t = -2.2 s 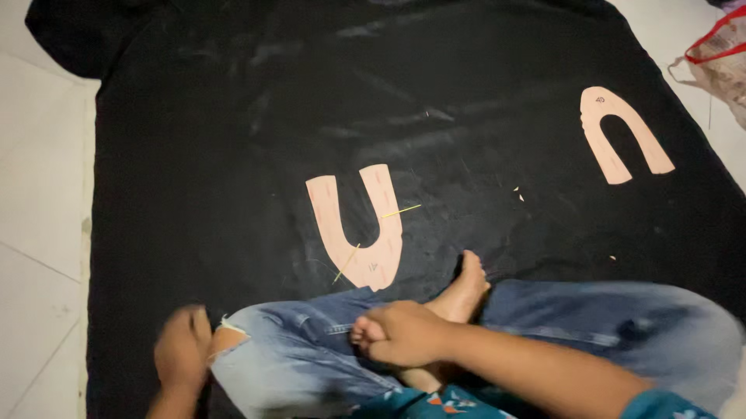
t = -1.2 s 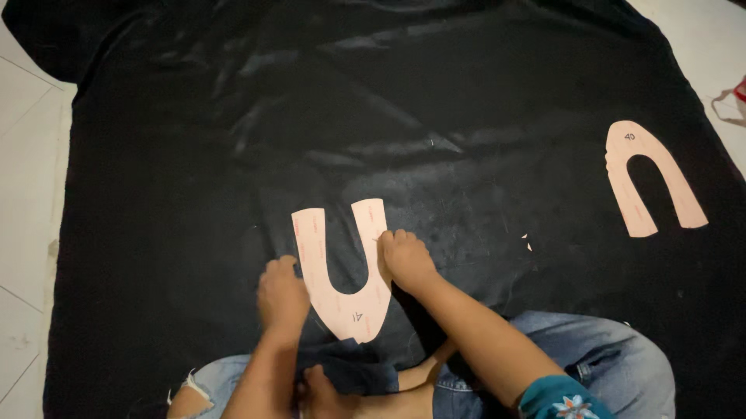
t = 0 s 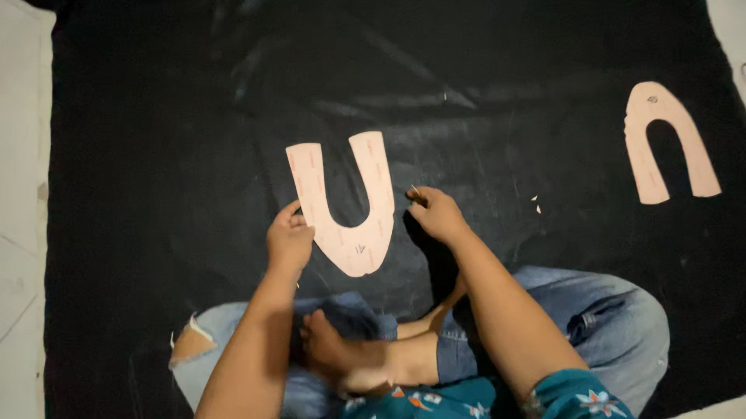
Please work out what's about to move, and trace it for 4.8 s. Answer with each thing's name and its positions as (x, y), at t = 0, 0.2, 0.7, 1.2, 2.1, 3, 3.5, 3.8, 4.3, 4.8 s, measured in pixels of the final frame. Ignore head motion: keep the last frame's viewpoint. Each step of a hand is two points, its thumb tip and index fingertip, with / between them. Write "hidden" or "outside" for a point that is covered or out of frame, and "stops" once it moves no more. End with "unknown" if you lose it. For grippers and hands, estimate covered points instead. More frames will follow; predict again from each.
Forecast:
pink U-shaped shoe template marked 41: (354, 239) (367, 236) (364, 232) (364, 236) (365, 247) stops
thin yellow marking stick: (297, 284) (293, 250) (293, 250) hidden hidden hidden hidden hidden hidden hidden
thin yellow marking stick: (416, 192) (410, 187) (409, 188) (413, 197) (419, 210) (419, 213) (447, 194) (430, 200) stops
left hand: (316, 221)/(306, 191) (343, 231)/(339, 223) (362, 272)/(352, 286) (322, 214)/(317, 203) (319, 217)/(318, 210) (318, 223)/(319, 215) (315, 220)/(302, 211) (317, 218)/(310, 205) (323, 218)/(321, 204) (318, 223)/(319, 212)
right hand: (407, 202)/(406, 184) (397, 227)/(407, 179) (401, 206)/(398, 176) (406, 205)/(396, 191) (410, 213)/(400, 212) (412, 220)/(402, 213) (430, 200)/(426, 195) (411, 204)/(409, 199) stops

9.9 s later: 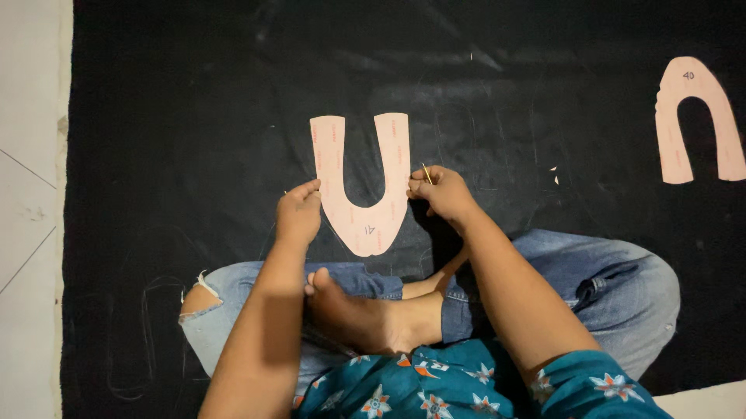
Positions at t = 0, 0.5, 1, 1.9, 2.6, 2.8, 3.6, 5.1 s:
thin yellow marking stick: (427, 175) (471, 153) (450, 208) (444, 202) (450, 175) (449, 175) (448, 175) (443, 199)
left hand: (322, 183)/(323, 169) (194, 185)/(183, 178) (191, 278)/(157, 275) (205, 290)/(176, 280) (208, 259)/(184, 241) (250, 142)/(235, 117) (232, 299)/(226, 308) (327, 212)/(305, 190)
right hand: (411, 181)/(410, 177) (466, 154)/(462, 159) (452, 213)/(455, 212) (440, 222)/(449, 179) (457, 189)/(472, 184) (453, 192)/(466, 187) (449, 185)/(457, 178) (423, 195)/(430, 183)

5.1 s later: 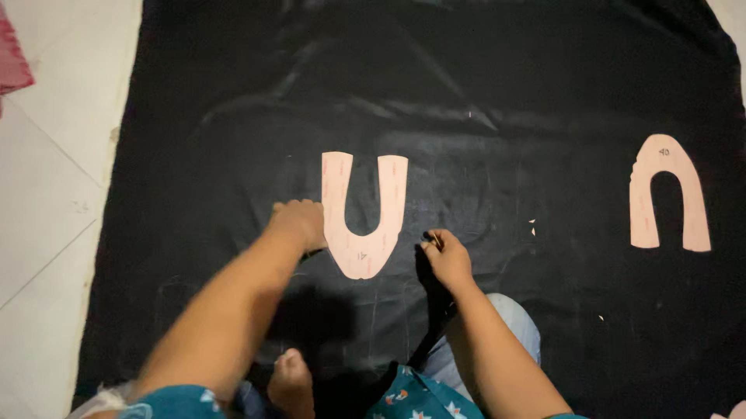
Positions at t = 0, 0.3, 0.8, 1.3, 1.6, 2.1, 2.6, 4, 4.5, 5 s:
thin yellow marking stick: (435, 240) (424, 233) hidden hidden hidden hidden hidden (398, 219) (364, 224) (330, 230)
left hand: (332, 240)/(316, 218) (334, 258)/(317, 202) (334, 256)/(321, 206) (338, 260)/(324, 209) (337, 260)/(326, 209) (334, 257)/(322, 210) (336, 263)/(323, 215) (363, 236)/(332, 210) (375, 251)/(361, 222) (377, 252)/(366, 231)
right hand: (418, 235)/(425, 224) (406, 233)/(412, 214) (396, 245)/(406, 212) (397, 242)/(406, 212) (398, 244)/(405, 215) (391, 248)/(408, 218) (390, 250)/(405, 219) (391, 209)/(392, 203) (327, 228)/(327, 227) (323, 233)/(325, 232)

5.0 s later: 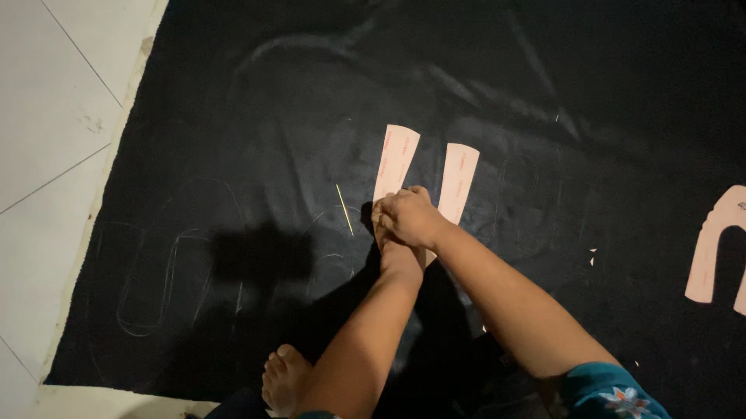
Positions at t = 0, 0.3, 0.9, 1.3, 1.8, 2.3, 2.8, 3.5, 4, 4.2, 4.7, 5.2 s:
thin yellow marking stick: (380, 214) (377, 209) (379, 212) (380, 214) (381, 169) (387, 150) (394, 122) (417, 127) (417, 132) (437, 136) (420, 170) (406, 213)
left hand: (413, 245)/(406, 219) (414, 246)/(406, 226) (415, 248)/(406, 233) (418, 243)/(409, 224) (404, 232)/(393, 218) (395, 216)/(390, 185) (400, 204)/(398, 184) (390, 217)/(399, 167) (388, 235)/(398, 166) (386, 247)/(397, 170) (388, 252)/(398, 170) (386, 254)/(399, 169)
right hand: (372, 216)/(372, 214) (372, 202)/(372, 202) (379, 216)/(373, 202) (373, 218)/(370, 218) (375, 175)/(371, 174) (379, 147)/(378, 146) (387, 121)/(386, 120) (415, 128)/(411, 125) (415, 132)/(410, 127) (428, 137)/(428, 135) (417, 172)/(415, 163) (407, 221)/(403, 214)

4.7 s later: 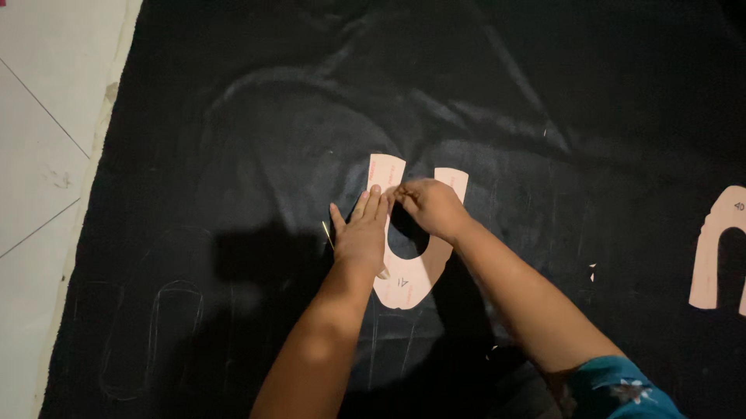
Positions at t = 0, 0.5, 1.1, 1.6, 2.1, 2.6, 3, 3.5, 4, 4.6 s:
thin yellow marking stick: (406, 194) (395, 241) (401, 255) (416, 264) (437, 237) (441, 199) (434, 255) (441, 191) (446, 170) (458, 175)
left hand: (380, 282)/(384, 196) (378, 285)/(385, 195) (381, 281)/(385, 194) (380, 283)/(384, 194) (380, 284)/(382, 196) (382, 283)/(382, 195) (383, 283)/(380, 197) (387, 242)/(395, 195) (384, 243)/(394, 194) (381, 247)/(392, 196)
right hand: (403, 196)/(400, 187) (397, 250)/(391, 242) (405, 261)/(398, 252) (418, 267)/(409, 259) (439, 240)/(438, 235) (443, 203)/(442, 199) (435, 259)/(432, 251) (439, 193)/(440, 190) (444, 169)/(443, 166) (458, 179)/(456, 172)

